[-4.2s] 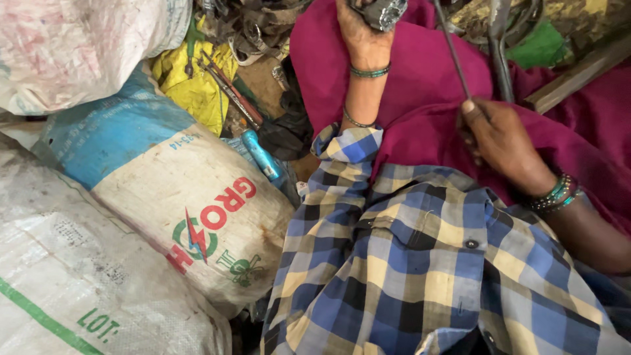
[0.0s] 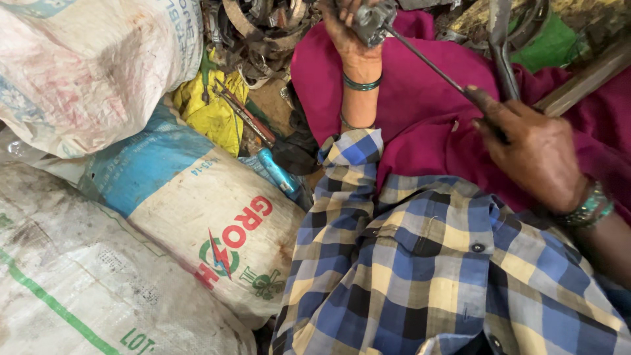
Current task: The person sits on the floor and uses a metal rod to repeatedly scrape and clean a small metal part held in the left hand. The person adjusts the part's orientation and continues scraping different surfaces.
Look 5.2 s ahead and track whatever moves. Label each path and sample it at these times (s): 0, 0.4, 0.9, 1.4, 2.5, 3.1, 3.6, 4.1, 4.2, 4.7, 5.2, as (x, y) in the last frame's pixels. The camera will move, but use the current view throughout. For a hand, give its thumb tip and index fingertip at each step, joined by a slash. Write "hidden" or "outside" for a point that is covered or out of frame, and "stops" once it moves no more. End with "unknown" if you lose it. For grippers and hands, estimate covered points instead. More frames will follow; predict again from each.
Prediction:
long thin screwdriver with black handle: (457, 88) (495, 81) (495, 86) (485, 96) (487, 93) (480, 98) (485, 91) (497, 89) (496, 90) (487, 94) (464, 95)
right hand: (477, 122)/(477, 92) (532, 113)/(518, 80) (525, 112)/(509, 104) (492, 112)/(504, 113) (489, 106)/(500, 108) (484, 114)/(488, 128) (486, 106)/(499, 106) (502, 106)/(516, 105) (501, 105)/(515, 106) (495, 107)/(500, 109) (473, 110)/(471, 126)

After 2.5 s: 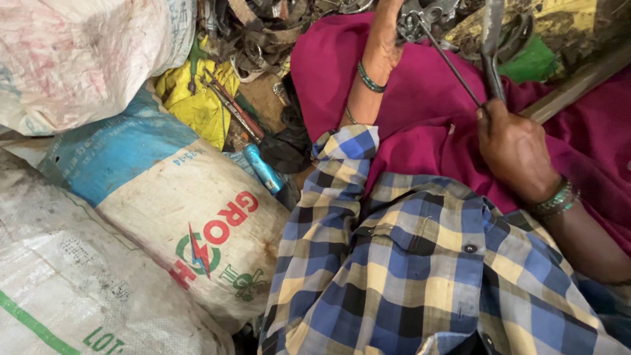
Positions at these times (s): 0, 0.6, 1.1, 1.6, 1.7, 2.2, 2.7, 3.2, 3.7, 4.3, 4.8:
small grey metal part: (414, 22) (411, 25) (404, 22) (409, 23) (410, 25) (416, 30) (407, 23) (397, 15) (386, 14) (373, 13) (368, 7)
long thin screwdriver with black handle: (476, 101) (469, 105) (473, 100) (484, 98) (483, 99) (475, 102) (454, 102) (451, 100) (455, 95) (420, 94) (394, 97)
right hand: (477, 113)/(487, 116) (473, 119)/(475, 134) (474, 113)/(485, 115) (489, 114)/(500, 114) (487, 113)/(499, 115) (482, 115)/(485, 118) (461, 117)/(458, 132) (455, 113)/(459, 123) (462, 105)/(461, 125) (430, 108)/(431, 128) (400, 107)/(395, 128)

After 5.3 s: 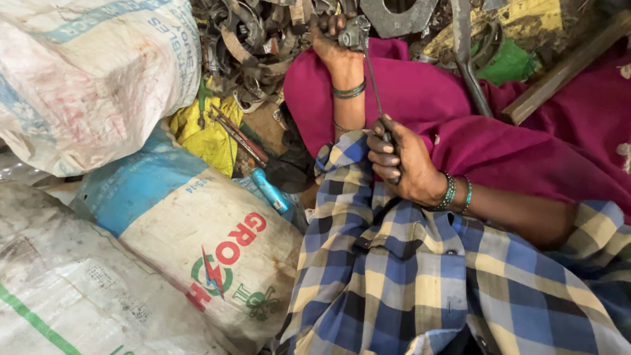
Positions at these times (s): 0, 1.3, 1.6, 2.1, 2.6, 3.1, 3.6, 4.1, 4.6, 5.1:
small grey metal part: (353, 34) (346, 35) (345, 33) (350, 29) (373, 22) (364, 16) (369, 14) hidden hidden hidden
long thin screwdriver with black handle: (380, 108) (382, 107) (370, 103) (385, 96) (432, 76) (469, 87) (561, 25) (575, 15) (592, 5) outside
flattened metal bar: (463, 57) (463, 57) (463, 57) (463, 57) (463, 57) (463, 57) (463, 57) (465, 46) (470, 33) (470, 28)
left hand: (302, 2)/(319, 12) (286, 8)/(310, 26) (288, 4)/(308, 22) outside/(311, 9) outside outside outside (381, 7)/outside (378, 18)/(366, 4) (377, 16)/outside
right hand: (388, 117)/(382, 135) (388, 120)/(386, 139) (374, 116)/(370, 136) (391, 107)/(392, 126) (444, 83)/(437, 96) (468, 84)/(455, 73) (545, 42)/(567, 15) (447, 80)/(478, 41) (464, 61)/(469, 59) (464, 57)/(473, 52)

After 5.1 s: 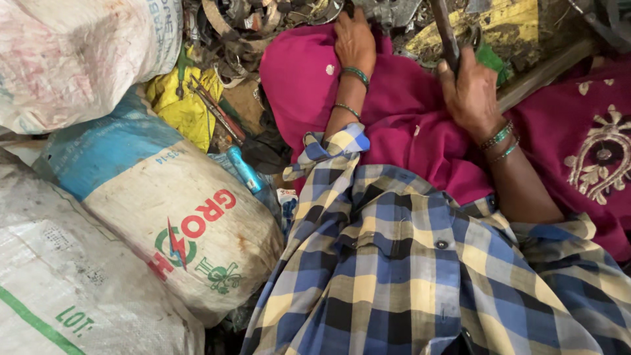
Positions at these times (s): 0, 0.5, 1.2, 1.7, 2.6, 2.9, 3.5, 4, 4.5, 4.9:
flattened metal bar: (445, 30) outside (397, 17) (402, 5) outside outside outside (405, 5) (394, 7) (415, 2)
left hand: (363, 3)/outside (361, 5)/outside (360, 9)/(359, 10) (364, 7)/(362, 6) (363, 9)/(361, 14) (365, 8)/(365, 15) (365, 10)/(362, 13) (364, 10)/(362, 17) (365, 8)/(368, 16) (363, 10)/(362, 16)
right hand: (443, 57)/(452, 54) (431, 26)/(442, 19) (409, 48)/(422, 43) (415, 43)/(429, 31) (431, 33)/(437, 27) (438, 26)/(443, 25) (437, 22)/(438, 22) (416, 34)/(424, 40) (420, 30)/(429, 32) (425, 24)/(427, 32)

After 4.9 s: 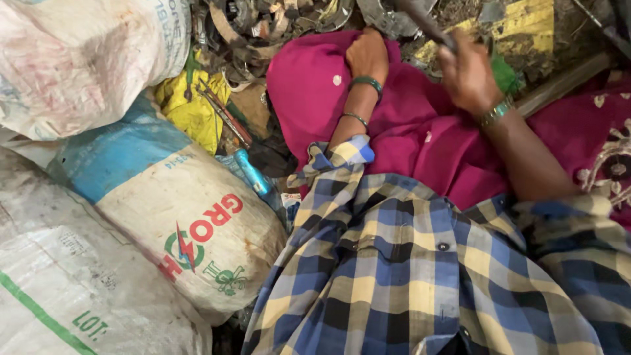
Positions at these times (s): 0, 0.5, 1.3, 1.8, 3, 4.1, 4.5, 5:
flattened metal bar: (424, 20) (410, 20) (455, 11) (427, 21) (408, 23) (439, 19) (429, 10) (434, 16)
left hand: (372, 18)/(371, 23) (376, 16)/(373, 24) (384, 10)/(371, 9) (388, 30)/(373, 23) (382, 23)/(383, 31) (387, 28)/(387, 35) stops
right hand: (435, 34)/(437, 41) (425, 44)/(439, 39) (454, 20)/(465, 30) (438, 40)/(451, 40) (431, 44)/(440, 44) (448, 34)/(453, 37) (440, 33)/(454, 36) (444, 38)/(457, 42)

